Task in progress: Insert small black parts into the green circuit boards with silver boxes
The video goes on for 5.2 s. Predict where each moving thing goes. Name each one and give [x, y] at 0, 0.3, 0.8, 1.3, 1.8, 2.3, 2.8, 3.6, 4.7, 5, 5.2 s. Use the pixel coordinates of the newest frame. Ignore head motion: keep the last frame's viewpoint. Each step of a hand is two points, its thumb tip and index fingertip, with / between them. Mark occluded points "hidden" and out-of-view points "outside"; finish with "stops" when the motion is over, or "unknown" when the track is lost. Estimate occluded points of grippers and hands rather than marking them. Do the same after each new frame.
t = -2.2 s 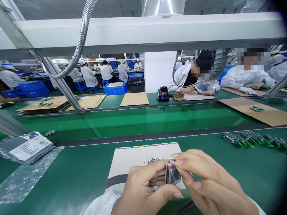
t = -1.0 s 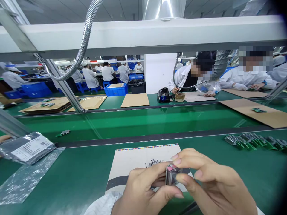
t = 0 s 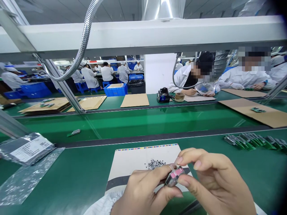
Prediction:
green circuit board with silver box: [174, 176] [172, 172] [197, 143] [200, 148] stops
green circuit board with silver box: [74, 133] [74, 133] [74, 133] [93, 131] [99, 130] [103, 128] [105, 137] [169, 178] stops
left hand: [180, 191]/[175, 171] [176, 185]/[172, 167] [110, 131]/[109, 128] [95, 131]/[93, 126] [100, 132]/[99, 127] [108, 129]/[107, 126] [131, 130]/[131, 127] [177, 203]/[165, 181] [178, 201]/[166, 183] [178, 198]/[167, 182] [178, 202]/[167, 183]
right hand: [184, 174]/[195, 170] [176, 171]/[175, 169] [196, 144]/[197, 145] [168, 174]/[167, 175] [156, 193]/[154, 192] [158, 192]/[156, 196] [160, 182]/[156, 187] [179, 170]/[175, 172] [183, 175]/[175, 182] [181, 177]/[174, 183] [178, 171]/[174, 178]

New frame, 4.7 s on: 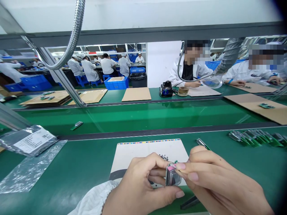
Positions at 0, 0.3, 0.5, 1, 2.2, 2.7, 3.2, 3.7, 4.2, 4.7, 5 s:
green circuit board with silver box: [173, 176] [174, 176] [174, 177] [175, 176] hidden [228, 161] [208, 154] [188, 145] [204, 141] [202, 144] [202, 144]
green circuit board with silver box: [77, 125] [77, 125] [77, 125] [77, 125] [77, 125] [77, 125] [77, 125] [77, 125] [117, 117] [129, 115] [139, 131]
left hand: [185, 200]/[171, 180] [185, 197]/[173, 179] [185, 201]/[172, 180] [183, 194]/[172, 180] unknown
right hand: [193, 176]/[184, 183] [191, 178]/[184, 185] [186, 170]/[185, 179] [182, 178]/[185, 167] [184, 166]/[173, 159] [162, 162]/[165, 151] [171, 160]/[172, 146] [183, 144]/[181, 141] [203, 137]/[206, 139] [176, 161]/[176, 164] [153, 187]/[156, 182]

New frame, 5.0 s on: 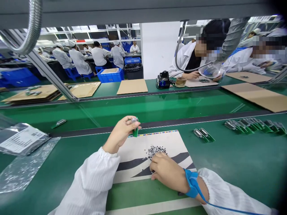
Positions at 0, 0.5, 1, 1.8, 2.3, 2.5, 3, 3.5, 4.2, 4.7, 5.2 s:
green circuit board with silver box: [134, 125] [138, 133] [145, 149] hidden hidden hidden hidden hidden hidden hidden hidden
left hand: [141, 120]/[136, 119] [145, 127]/[142, 125] [155, 142]/[157, 141] [163, 148]/[165, 156] [160, 149]/[166, 134] [166, 154]/[168, 135] [172, 167]/[174, 148] [171, 166]/[174, 151] [171, 165]/[172, 154] [169, 165]/[171, 161] [167, 157]/[159, 125]
right hand: [150, 177]/[154, 173] [158, 173]/[154, 176] [169, 152]/[164, 158] [172, 152]/[173, 151] [179, 148]/[183, 147] [177, 150]/[179, 154] [174, 158]/[170, 158] [176, 159]/[168, 161] [174, 154]/[178, 148] [172, 153]/[177, 149] [176, 146]/[174, 143]

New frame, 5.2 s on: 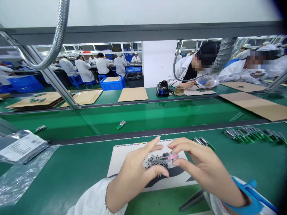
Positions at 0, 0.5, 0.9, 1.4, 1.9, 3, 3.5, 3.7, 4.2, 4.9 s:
green circuit board with silver box: [168, 158] [194, 144] [195, 145] [197, 148] stops
green circuit board with silver box: [122, 124] [130, 121] [129, 122] [135, 129] [134, 131] [162, 177] [164, 177] [164, 177] [164, 176] [165, 178]
left hand: [167, 167]/[160, 134] [132, 123]/[131, 119] [133, 122]/[132, 119] [143, 129]/[140, 124] [142, 132]/[139, 125] [174, 189]/[177, 166] [175, 189]/[179, 168] [174, 190]/[178, 167] [173, 186]/[177, 167] [168, 181]/[177, 176]
right hand: [176, 156]/[174, 153] [193, 144]/[192, 145] [185, 148]/[184, 145] [142, 177]/[143, 180] [143, 178]/[142, 180] [183, 165]/[185, 186] [185, 168]/[178, 178] [185, 167]/[187, 187] [181, 170]/[191, 165] [179, 169]/[186, 166]

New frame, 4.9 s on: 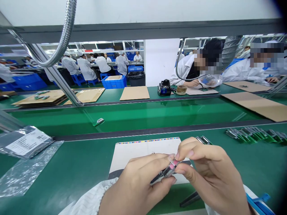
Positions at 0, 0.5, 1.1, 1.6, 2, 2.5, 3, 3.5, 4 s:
green circuit board with silver box: [169, 170] [183, 140] [191, 143] [195, 148] stops
green circuit board with silver box: [99, 122] [99, 122] [113, 119] [125, 124] [120, 121] [134, 128] [154, 144] [162, 160] hidden
left hand: [170, 176]/[178, 171] [151, 139]/[148, 120] [116, 120]/[114, 117] [121, 118]/[122, 118] [118, 119]/[121, 118] [132, 127]/[134, 124] [153, 148]/[153, 130] [163, 157]/[161, 144] [175, 186]/[172, 163]
right hand: [180, 165]/[188, 161] [183, 138]/[183, 137] [188, 144]/[188, 144] [144, 159]/[146, 155] [143, 160]/[144, 156] [146, 146]/[145, 146] [156, 145]/[156, 145] [169, 153]/[171, 156] [186, 162]/[185, 178]

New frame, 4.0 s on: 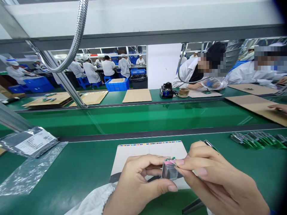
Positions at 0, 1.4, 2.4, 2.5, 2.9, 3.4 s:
left hand: [176, 189]/[174, 166] [179, 196]/[176, 171] [182, 193]/[177, 171] [183, 193]/[175, 171] [183, 194]/[176, 174] [176, 183]/[174, 172]
right hand: [187, 165]/[186, 181] [187, 168]/[186, 178] [181, 170]/[195, 168] [185, 173]/[193, 161] [182, 169]/[187, 161] [177, 172]/[181, 157]

